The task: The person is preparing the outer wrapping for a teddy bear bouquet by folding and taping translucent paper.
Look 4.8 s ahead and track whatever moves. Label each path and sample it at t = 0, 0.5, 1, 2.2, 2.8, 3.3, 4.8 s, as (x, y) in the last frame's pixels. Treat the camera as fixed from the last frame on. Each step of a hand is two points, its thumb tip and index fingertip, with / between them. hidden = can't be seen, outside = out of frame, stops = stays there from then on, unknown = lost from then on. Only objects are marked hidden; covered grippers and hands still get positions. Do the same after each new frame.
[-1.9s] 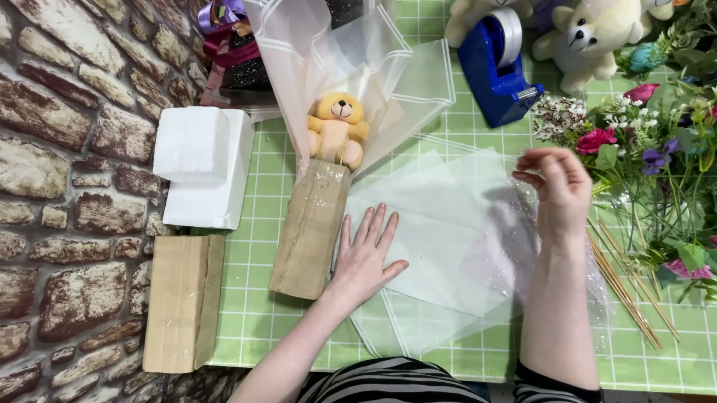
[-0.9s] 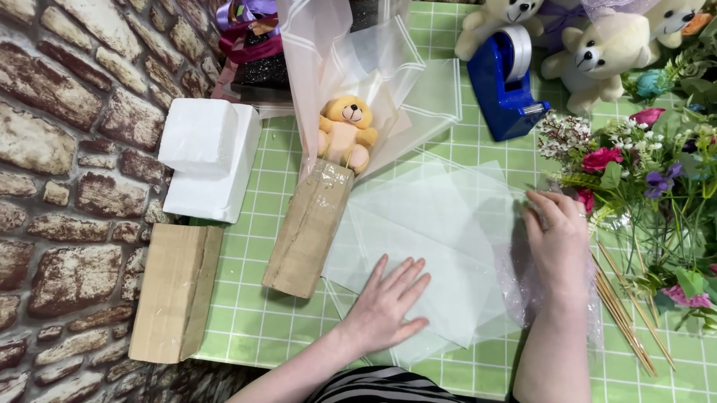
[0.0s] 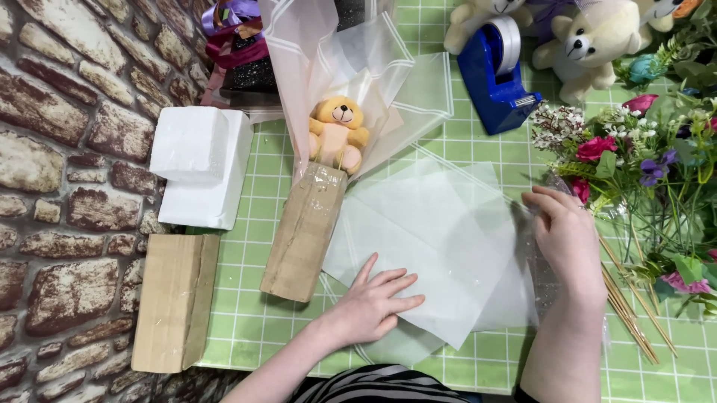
translucent white wrapping sheet: (431, 246) (431, 242) (431, 241) (456, 227) (450, 227) (446, 278) (435, 251)
left hand: (395, 314)/(423, 302) (394, 308)/(429, 300) (378, 306)/(415, 297) (376, 269)/(358, 243) (367, 247)/(354, 235) (387, 225)/(361, 185) (356, 256)/(357, 247)
right hand: (540, 214)/(527, 195) (446, 182)/(454, 157) (457, 184)/(470, 174) (515, 210)/(529, 197) (520, 211)/(520, 192) (514, 221)/(505, 215) (508, 228)/(524, 194)

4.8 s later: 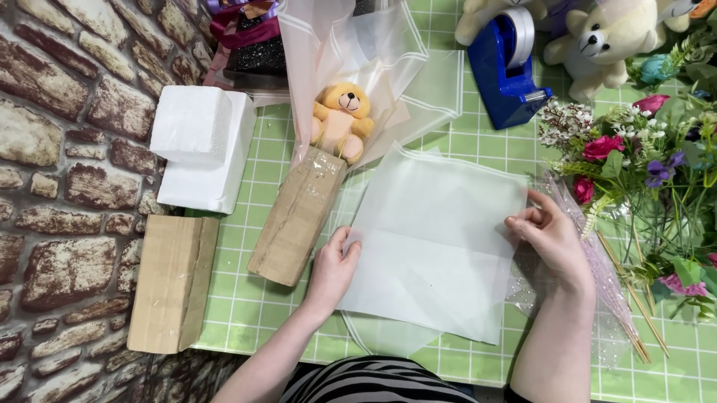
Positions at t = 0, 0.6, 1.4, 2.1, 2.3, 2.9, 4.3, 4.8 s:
translucent white wrapping sheet: (435, 244) (444, 240) (460, 231) (474, 224) (474, 224) (469, 226) (458, 231) (456, 232)
left hand: (355, 246)/(356, 237) (365, 250)/(370, 232) (370, 260)/(363, 218) (427, 243)/(422, 196) (445, 255)/(452, 209) (437, 238)/(446, 197) (414, 217)/(415, 214) (429, 252)/(420, 204)
right hand: (508, 223)/(526, 189) (505, 215)/(513, 204) (531, 220)/(541, 220) (430, 250)/(427, 217) (434, 248)/(431, 210) (429, 260)/(427, 219) (416, 271)/(422, 222) (534, 211)/(554, 193)

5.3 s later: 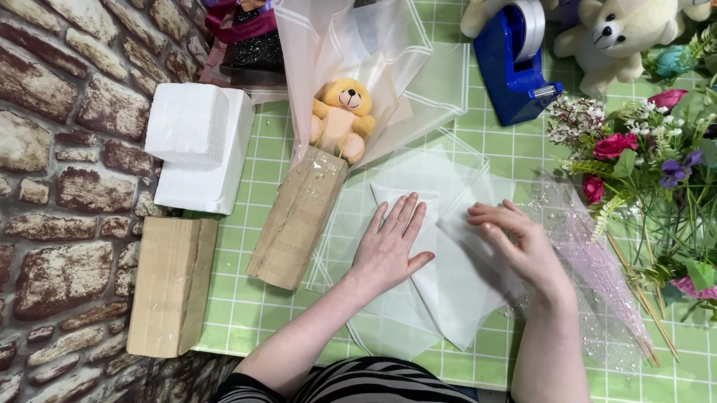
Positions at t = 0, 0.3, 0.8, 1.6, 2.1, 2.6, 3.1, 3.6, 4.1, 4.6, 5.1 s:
right hand: (483, 227)/(468, 224) (475, 234)/(446, 215) (447, 227)/(432, 194) (434, 226)/(442, 186) (433, 229)/(440, 187) (430, 235)/(446, 182) (426, 239)/(446, 181) (478, 187)/(492, 153) (553, 71)/(551, 78) (554, 66)/(557, 77) (558, 110)/(558, 118)

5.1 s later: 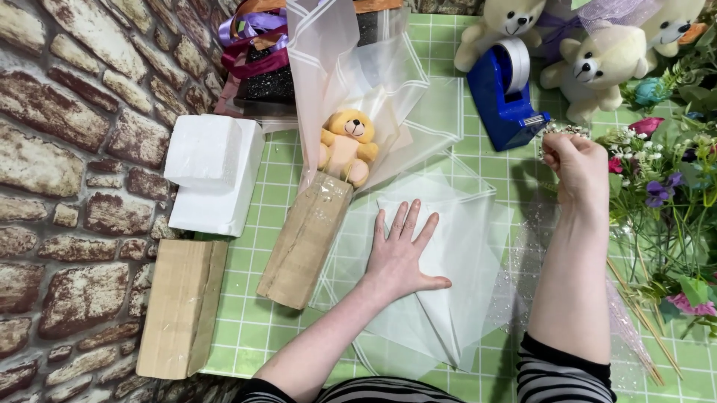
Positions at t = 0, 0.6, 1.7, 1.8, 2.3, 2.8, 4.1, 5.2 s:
piece of clear tape: (541, 130) (527, 141) (436, 212) (435, 212) (438, 208) (434, 209) (433, 213) (428, 211)
right hand: (544, 139)/(545, 146) (525, 146)/(529, 144) (439, 210)/(440, 209) (440, 209)/(440, 209) (443, 208)/(442, 207) (438, 209)/(440, 210) (438, 215)/(438, 217) (433, 212)/(435, 214)

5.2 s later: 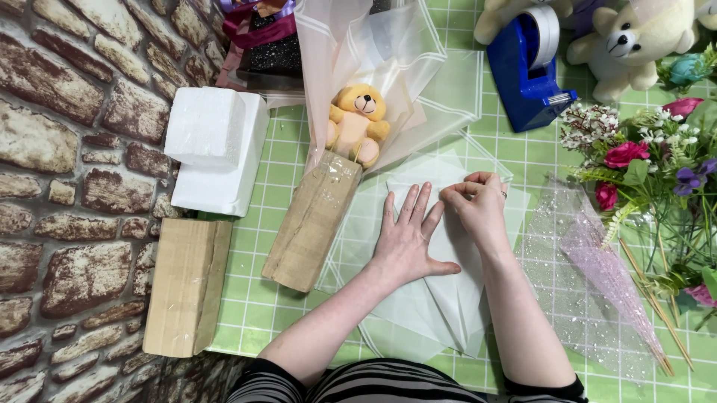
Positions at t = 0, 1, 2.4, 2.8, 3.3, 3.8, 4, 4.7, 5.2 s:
translucent white wrapping sheet: (449, 244) (450, 244) (447, 245) (446, 244) (451, 248) (453, 231) (451, 230) (457, 239) (489, 214)
piece of clear tape: (439, 194) (439, 194) (434, 175) (443, 193) hidden hidden hidden hidden hidden
left hand: (462, 273)/(439, 204) (462, 273)/(444, 209) (461, 273)/(444, 210) (460, 274)/(444, 209) (459, 276)/(444, 210) (462, 292)/(476, 244) (453, 315)/(471, 267) (423, 229)/(397, 192) (380, 207)/(358, 183)
right hand: (444, 195)/(446, 196) (443, 195)/(446, 196) (434, 170)/(456, 173) (454, 201)/(452, 194) (441, 224)/(482, 172) (451, 212)/(485, 168) (452, 213)/(483, 169) (505, 223)/(510, 222) (466, 270)/(464, 241)

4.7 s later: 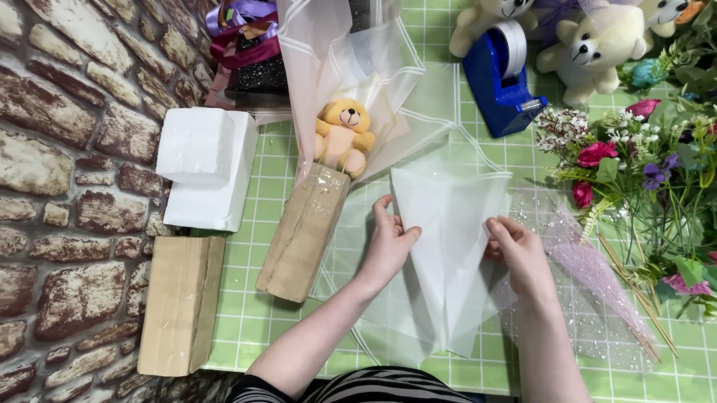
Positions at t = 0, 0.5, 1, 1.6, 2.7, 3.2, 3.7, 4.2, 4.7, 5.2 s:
translucent white wrapping sheet: (448, 241) (477, 215) (507, 182) (578, 132) (602, 83) (579, 78) (552, 86) (517, 85) (522, 91) (525, 94)
teddy bear bouquet with cardboard base: (336, 157) (336, 157) (341, 158) (362, 153) (420, 180) (429, 187) (426, 178) (417, 181) (416, 181) (421, 186)
left hand: (416, 233)/(388, 198) (372, 212)/(350, 190) (335, 192)/(318, 178) (376, 228)/(342, 172) (437, 262)/(392, 192) (452, 257)/(406, 214) (444, 250)/(402, 211) (435, 245)/(398, 211) (432, 248)/(393, 216) (440, 256)/(397, 218)
right hand: (493, 222)/(499, 222) (459, 269)/(455, 243) (466, 244)/(464, 228) (475, 196)/(482, 182) (479, 203)/(477, 178) (503, 235)/(441, 188) (516, 200)/(457, 172) (472, 211)/(463, 169) (473, 214)/(453, 184) (470, 211)/(443, 189)

